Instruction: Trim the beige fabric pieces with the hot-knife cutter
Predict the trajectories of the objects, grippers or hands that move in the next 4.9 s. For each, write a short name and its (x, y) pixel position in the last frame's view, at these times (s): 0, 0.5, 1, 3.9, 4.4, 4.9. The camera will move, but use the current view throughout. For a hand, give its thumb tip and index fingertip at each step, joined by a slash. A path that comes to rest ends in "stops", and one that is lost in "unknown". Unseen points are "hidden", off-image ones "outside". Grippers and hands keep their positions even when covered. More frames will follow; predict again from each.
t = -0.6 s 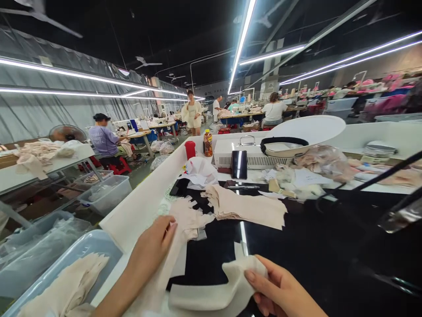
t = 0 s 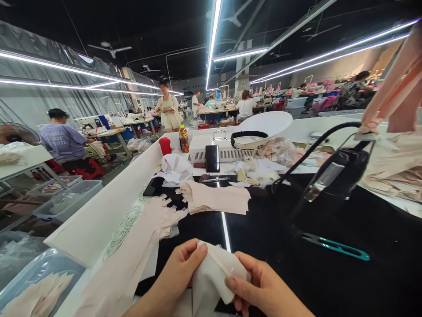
black hot-knife cutter: (331, 185) (331, 185) (331, 185) (331, 185) (327, 215) (333, 231)
single beige fabric piece: (212, 277) (222, 289) (232, 293) (204, 259) stops
left hand: (210, 242)/(207, 260) (229, 251)/(212, 274) (213, 289)/(206, 304) (237, 278)/(246, 269) (248, 280)/(252, 270) (257, 299)/(261, 283)
right hand: (224, 276)/(222, 279) (247, 309)/(229, 299) (257, 250)/(251, 256) (322, 222)/(358, 177) (286, 223)/(297, 201) (294, 247)/(297, 217)

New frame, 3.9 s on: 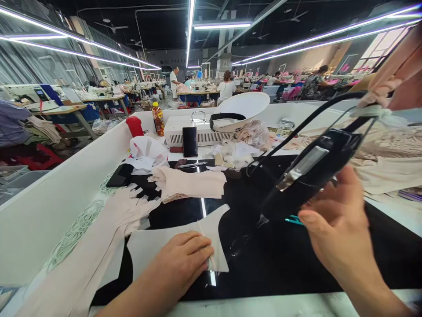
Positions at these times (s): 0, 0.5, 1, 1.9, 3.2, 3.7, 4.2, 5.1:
black hot-knife cutter: (310, 173) (301, 201) (309, 219) (307, 219) (305, 218) (305, 219) (304, 218) (301, 216)
left hand: (209, 263)/(218, 252) (219, 264)/(223, 252) (226, 278)/(231, 262) (226, 279)/(231, 260) (225, 284)/(230, 257) (225, 284)/(231, 264) stops
right hand: (291, 206)/(324, 158) (260, 212)/(271, 186) (267, 240)/(271, 204) (265, 237)/(271, 204) (264, 234)/(270, 204) (265, 235)/(271, 205) (266, 235)/(271, 204) (262, 232)/(270, 202)

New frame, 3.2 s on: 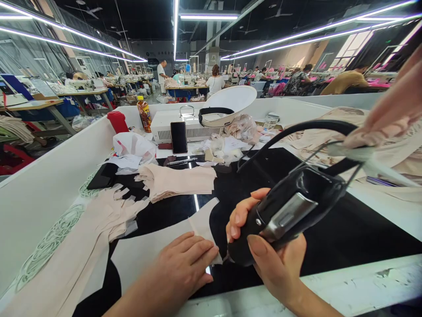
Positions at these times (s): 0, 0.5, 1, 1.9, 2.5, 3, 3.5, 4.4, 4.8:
black hot-knife cutter: (288, 211) (288, 212) (286, 211) (284, 208) (279, 210) (281, 216) (304, 183) (278, 177) (281, 178)
right hand: (249, 230)/(255, 198) (250, 231)/(256, 199) (251, 231)/(256, 198) (248, 227)/(255, 196) (245, 226)/(252, 198) (246, 231)/(251, 201) (266, 186)/(280, 171) (247, 181)/(260, 173) (249, 183)/(262, 176)

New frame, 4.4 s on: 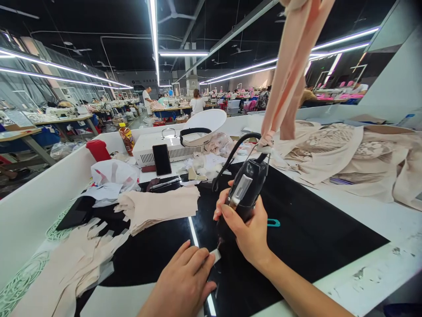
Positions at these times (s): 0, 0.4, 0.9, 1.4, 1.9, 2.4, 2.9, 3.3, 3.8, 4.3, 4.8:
black hot-knife cutter: (243, 195) (245, 196) (244, 198) (249, 202) (247, 204) (244, 204) (247, 204) (248, 204) (248, 203) (234, 204) (238, 203)
left hand: (215, 282)/(217, 257) (217, 283)/(217, 259) (219, 284)/(218, 259) (215, 283)/(216, 260) (212, 280)/(216, 261) (211, 281)/(215, 265) (202, 283)/(211, 273) (200, 287)/(210, 276) (209, 290)/(214, 273) stops
right hand: (218, 202)/(230, 193) (220, 204)/(231, 196) (217, 206)/(229, 196) (221, 212)/(233, 201) (219, 212)/(232, 200) (216, 211)/(228, 199) (220, 212)/(232, 200) (222, 213)/(232, 204) (221, 211)/(232, 198) (208, 216)/(220, 200) (211, 213)/(221, 197)

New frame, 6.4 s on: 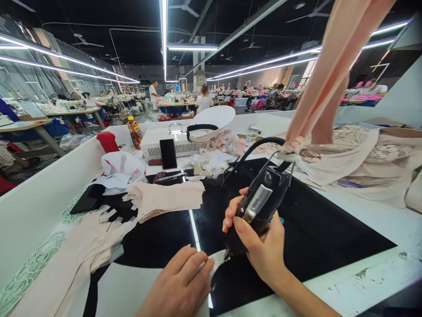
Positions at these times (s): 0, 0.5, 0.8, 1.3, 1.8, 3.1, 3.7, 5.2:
black hot-knife cutter: (258, 206) (271, 220) (271, 220) (270, 221) (274, 222) (265, 221) stops
single beige fabric piece: (148, 288) (147, 286) (146, 286) (149, 285) (150, 291) (156, 290) (155, 291) (152, 295)
left hand: (209, 277)/(215, 264) (193, 274)/(205, 268) (194, 276)/(204, 272) (199, 270)/(210, 265) (200, 286)/(210, 271) (213, 301)/(215, 280) (212, 304)/(215, 280) (208, 311)/(212, 288)
right hand: (230, 212)/(241, 198) (233, 228)/(250, 208) (232, 230)/(250, 212) (231, 228)/(249, 216) (231, 233)/(249, 220) (226, 231)/(240, 217) (228, 233)/(246, 220) (224, 235)/(242, 218)

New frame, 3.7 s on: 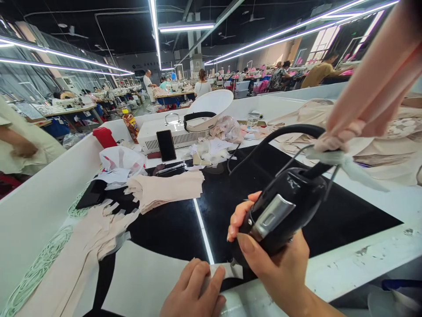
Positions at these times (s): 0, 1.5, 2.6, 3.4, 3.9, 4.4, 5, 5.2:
black hot-knife cutter: (277, 215) (273, 214) (260, 216) (262, 225) stops
single beige fabric piece: (162, 282) (159, 285) (163, 293) (161, 288) (163, 280) stops
left hand: (218, 292)/(220, 269) (215, 298)/(219, 276) (213, 299)/(225, 280) (194, 289)/(201, 277) (197, 276)/(210, 263) (198, 285)/(206, 271) (205, 293)/(212, 276) outside/(213, 277)
right hand: (231, 226)/(251, 211) (228, 228)/(247, 210) (215, 230)/(234, 212) (213, 245)/(234, 218) (212, 241)/(235, 213) (212, 241)/(234, 214) stops

